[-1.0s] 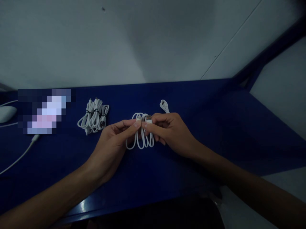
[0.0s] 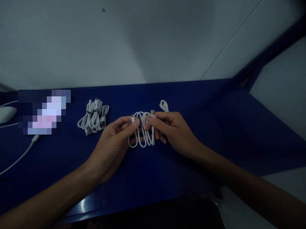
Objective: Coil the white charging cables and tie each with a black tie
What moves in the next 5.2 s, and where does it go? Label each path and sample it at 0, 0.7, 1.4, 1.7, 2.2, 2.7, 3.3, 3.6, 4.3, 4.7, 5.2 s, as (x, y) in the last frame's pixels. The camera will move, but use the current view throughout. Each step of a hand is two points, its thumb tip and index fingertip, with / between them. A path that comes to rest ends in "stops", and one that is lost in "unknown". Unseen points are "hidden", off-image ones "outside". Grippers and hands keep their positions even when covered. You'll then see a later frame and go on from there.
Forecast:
white USB charging cable: (142, 129) (145, 127) (145, 127) (148, 127) (146, 125) (145, 121) (145, 121) (146, 121) (144, 119) stops
left hand: (143, 121)/(143, 120) (132, 113)/(145, 114) (143, 121)/(150, 121) (143, 122)/(146, 121) (136, 116)/(144, 114) (131, 112)/(137, 110) (129, 113)/(137, 112) (130, 115)/(137, 112) (135, 116)/(138, 112) stops
right hand: (144, 116)/(146, 132) (159, 100)/(156, 118) (148, 115)/(148, 118) (152, 108)/(154, 122) (154, 107)/(157, 124) (160, 101)/(152, 113) (160, 103)/(154, 112) (161, 102)/(153, 109) (160, 101)/(149, 109) (160, 100)/(149, 106) (161, 100)/(149, 106)

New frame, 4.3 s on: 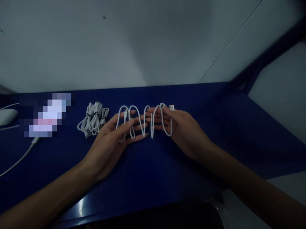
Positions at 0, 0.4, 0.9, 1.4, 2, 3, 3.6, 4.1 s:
left hand: (136, 118)/(138, 114) (135, 118)/(138, 112) (135, 119)/(139, 114) (138, 120)/(141, 113) (114, 107)/(132, 107) stops

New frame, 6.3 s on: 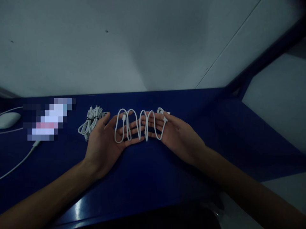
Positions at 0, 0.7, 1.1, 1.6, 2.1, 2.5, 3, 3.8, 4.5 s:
white USB charging cable: (141, 125) (138, 127) (139, 137) (143, 141) (145, 142) (143, 144) (145, 150) (149, 149) (145, 153)
left hand: (115, 112)/(129, 113) (121, 115)/(134, 112) (135, 122)/(153, 133) (144, 133)/(145, 142) (141, 132)/(139, 155) (144, 135)/(138, 156) (150, 141)/(151, 165) (151, 144)/(152, 163) (151, 142)/(146, 162)
right hand: (160, 108)/(144, 115) (154, 114)/(144, 125) (144, 131)/(141, 121) (141, 140)/(141, 131) (150, 133)/(146, 140) (144, 137)/(151, 145) (150, 137)/(156, 152) (146, 133)/(158, 153) (146, 135)/(158, 151)

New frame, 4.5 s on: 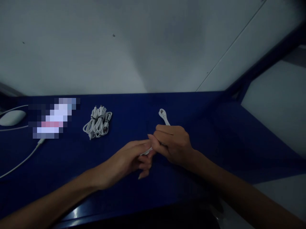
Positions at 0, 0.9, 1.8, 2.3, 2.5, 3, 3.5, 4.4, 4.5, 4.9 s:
white USB charging cable: (149, 151) (129, 116) (137, 121) (139, 126) (137, 125) (134, 122) (136, 125) stops
black twist tie: hidden hidden (138, 120) (139, 126) (136, 126) (134, 124) (136, 126) stops
left hand: (155, 140)/(151, 160) (135, 117)/(128, 133) (136, 127)/(134, 137) (135, 132)/(132, 142) (136, 132)/(132, 141) (134, 120)/(129, 139) (138, 120)/(128, 141) (139, 117)/(131, 143) (139, 118)/(129, 143) (135, 121)/(132, 146)
right hand: (150, 134)/(161, 150) (148, 115)/(152, 123) (143, 123)/(144, 124) (136, 125)/(162, 125) (135, 126)/(161, 127) (138, 126)/(155, 127) (135, 130)/(134, 131) (138, 130)/(137, 141) (137, 129)/(137, 140) (137, 127)/(140, 142)

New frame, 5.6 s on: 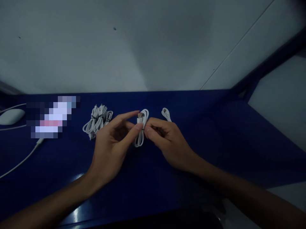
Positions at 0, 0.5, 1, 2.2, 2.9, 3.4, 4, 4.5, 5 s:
white USB charging cable: (142, 128) (141, 132) (149, 129) (149, 126) (143, 131) (147, 124) (145, 132) (147, 127) (143, 119)
black twist tie: (143, 130) (143, 129) (148, 127) (149, 124) (145, 128) (145, 128) (145, 128) (146, 126) (146, 124)
left hand: (144, 125)/(143, 114) (143, 120)/(143, 108) (144, 129)/(153, 106) (146, 134)/(152, 123) (146, 123)/(147, 115) (148, 131)/(148, 130) (147, 122)/(152, 117) (153, 132)/(154, 122) (149, 124)/(147, 126)
right hand: (144, 127)/(152, 141) (148, 132)/(154, 144) (148, 125)/(158, 138) (148, 123)/(159, 135) (147, 127)/(152, 140) (146, 126)/(156, 137) (147, 128)/(154, 144) (151, 120)/(155, 137) (151, 123)/(154, 134)

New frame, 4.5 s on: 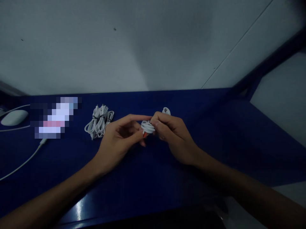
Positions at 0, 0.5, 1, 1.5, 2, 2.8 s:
white USB charging cable: (148, 127) (143, 119) (142, 118) (145, 121) (148, 124) (146, 127)
left hand: (153, 132)/(154, 122) (149, 124)/(147, 126) (145, 121)/(144, 119) (144, 122)/(151, 130) (146, 123)/(152, 135) (147, 127)/(150, 146)
right hand: (151, 120)/(156, 137) (151, 123)/(154, 134) (148, 125)/(150, 134) (152, 124)/(149, 130) (150, 125)/(152, 134) (145, 129)/(147, 112)

